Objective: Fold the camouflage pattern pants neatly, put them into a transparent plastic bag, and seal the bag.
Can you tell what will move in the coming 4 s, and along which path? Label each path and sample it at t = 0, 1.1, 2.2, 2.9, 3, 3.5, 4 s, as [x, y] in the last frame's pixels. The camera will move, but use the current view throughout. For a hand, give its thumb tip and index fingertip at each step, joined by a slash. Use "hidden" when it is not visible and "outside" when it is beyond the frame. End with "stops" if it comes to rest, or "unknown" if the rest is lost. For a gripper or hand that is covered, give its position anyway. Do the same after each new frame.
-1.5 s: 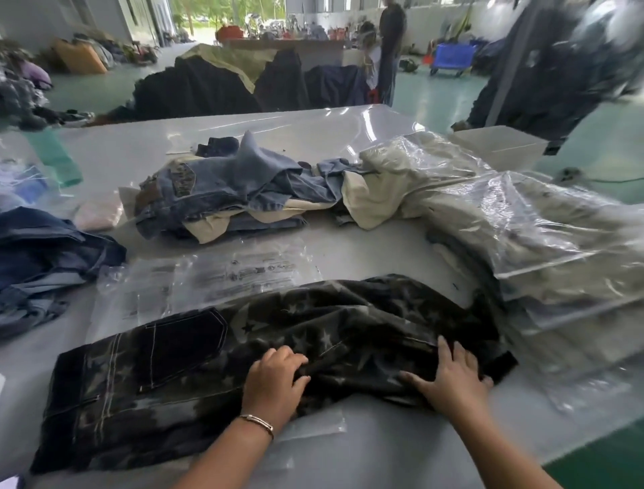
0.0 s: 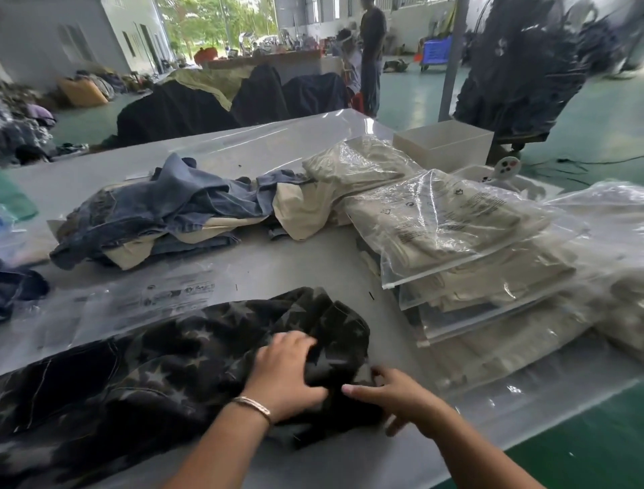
dark star-camouflage pants: [186, 383] [216, 381] [159, 356] [242, 348] [264, 345] [324, 333] [293, 351]
left hand: [325, 387]/[316, 341] [316, 273]/[321, 253] [300, 382]/[318, 340] [299, 235]/[293, 226] [383, 254]/[353, 210] [468, 288]/[434, 279] [381, 264]/[383, 274]
right hand: [340, 386]/[359, 384] [391, 347]/[383, 332] [340, 285]/[330, 294] [456, 284]/[443, 283] [459, 284]/[438, 276] [436, 304]/[418, 274] [408, 285]/[414, 259]

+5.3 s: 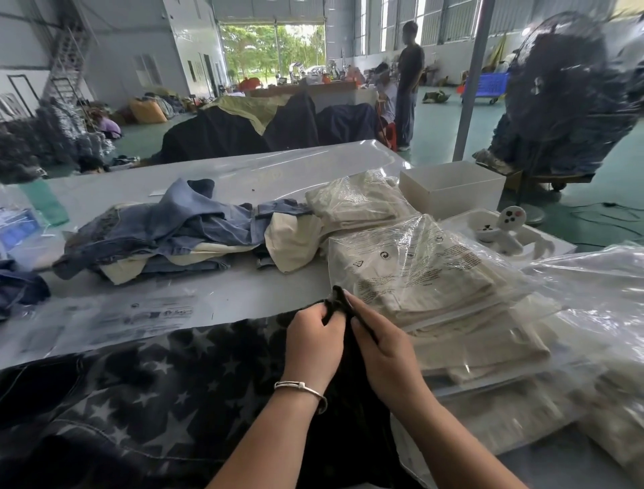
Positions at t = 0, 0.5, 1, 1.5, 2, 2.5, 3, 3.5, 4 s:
dark star-camouflage pants: [201, 403] [208, 397] [195, 402] [183, 406] [122, 413] [93, 418] [99, 415] [110, 416] [124, 421]
left hand: [342, 300]/[337, 329] [347, 286]/[345, 318] [297, 261]/[296, 285] [309, 255]/[310, 274] [259, 268]/[263, 272] [128, 353]/[129, 362] [115, 389]/[99, 403] [120, 391]/[114, 404] [123, 403]/[104, 416]
right hand: [350, 319]/[339, 289] [357, 332]/[335, 288] [391, 374]/[376, 365] [403, 379]/[401, 374] [288, 377]/[281, 351] [67, 430]/[75, 408] [229, 396]/[244, 421] [268, 372]/[267, 394] [273, 405]/[280, 427]

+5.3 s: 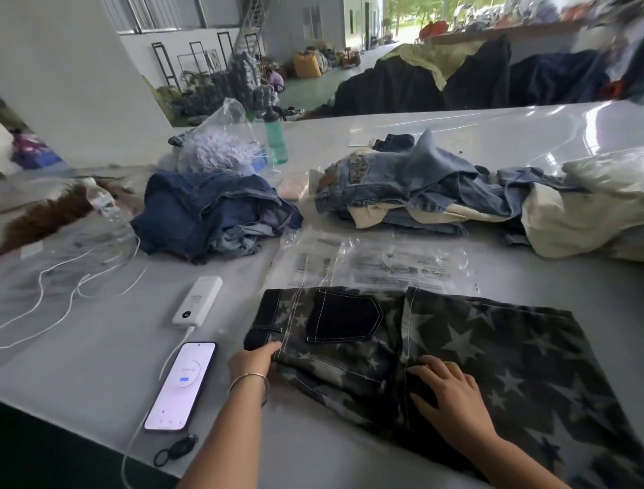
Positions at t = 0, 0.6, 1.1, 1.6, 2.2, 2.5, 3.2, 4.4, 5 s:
dark star-camouflage pants: [423, 373] [465, 378] [518, 397] [518, 400] [543, 404] [547, 406] [574, 407] [591, 409] [592, 445]
left hand: [286, 341]/[271, 353] [338, 310]/[328, 302] [502, 372]/[512, 338] [471, 349]/[476, 340] [480, 357]/[435, 350] [479, 358]/[444, 355] [489, 352]/[462, 352] [507, 426]/[485, 424] [453, 387]/[447, 393]
right hand: [407, 390]/[403, 362] [497, 391]/[493, 372] [603, 325]/[547, 333] [530, 368]/[533, 334] outside outside outside [548, 344]/[544, 332] [541, 482]/[549, 385]

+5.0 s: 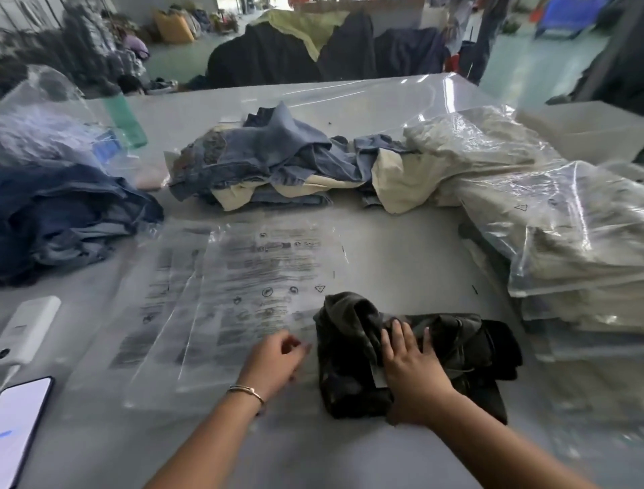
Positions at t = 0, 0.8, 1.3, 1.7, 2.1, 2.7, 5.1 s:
dark star-camouflage pants: [413, 361] [431, 287] [349, 372] [357, 373] [375, 355] [371, 371] hidden
transparent plastic bag: [267, 308] [251, 320] [244, 316] [220, 325] [273, 310] [279, 309] [389, 348]
left hand: [309, 348]/[303, 355] [276, 367]/[268, 370] [273, 320]/[268, 326] [320, 301]/[325, 299] [269, 307]/[278, 274] [221, 267]/[232, 257] [386, 398]/[414, 366]
right hand: [382, 402]/[384, 322] [421, 297]/[431, 279] [338, 366]/[342, 337] [330, 361]/[334, 345] [359, 323]/[367, 325] [356, 333]/[349, 339] unknown

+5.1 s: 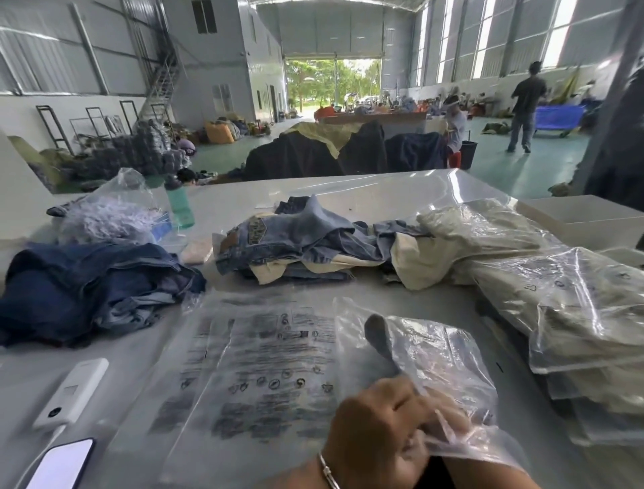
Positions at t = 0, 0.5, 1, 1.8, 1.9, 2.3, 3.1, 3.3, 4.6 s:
dark star-camouflage pants: hidden hidden [387, 377] [395, 395] [386, 397] [386, 397] [386, 397] [386, 397] [525, 262]
transparent plastic bag: [423, 383] [396, 357] [393, 375] [396, 406] [393, 406] [385, 410] [383, 418] [383, 419] [532, 259]
left hand: [420, 459]/[443, 427] [329, 407]/[349, 380] [318, 441]/[329, 408] [310, 488]/[298, 471] outside/[295, 478] [293, 473]/[289, 459] [290, 477]/outside [285, 460]/[274, 473] [459, 265]/[462, 256]

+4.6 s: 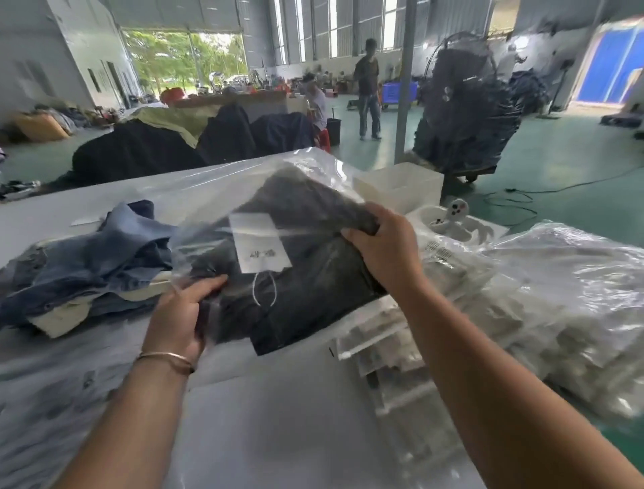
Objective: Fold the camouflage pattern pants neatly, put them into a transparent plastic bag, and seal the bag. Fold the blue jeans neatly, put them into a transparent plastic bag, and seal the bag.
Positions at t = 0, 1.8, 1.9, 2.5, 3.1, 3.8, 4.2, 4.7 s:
dark star-camouflage pants: [287, 262] hidden hidden hidden [199, 288] stops
transparent plastic bag: [282, 262] hidden hidden hidden [184, 291] stops
light blue jeans with patterned pocket: hidden [88, 257] [79, 256] outside [12, 384] outside outside outside
left hand: [228, 279]/[230, 267] outside outside outside outside outside outside outside
right hand: [344, 228]/[348, 217] [66, 279]/[67, 266] [56, 267]/[60, 268] outside outside outside outside [14, 396]/outside

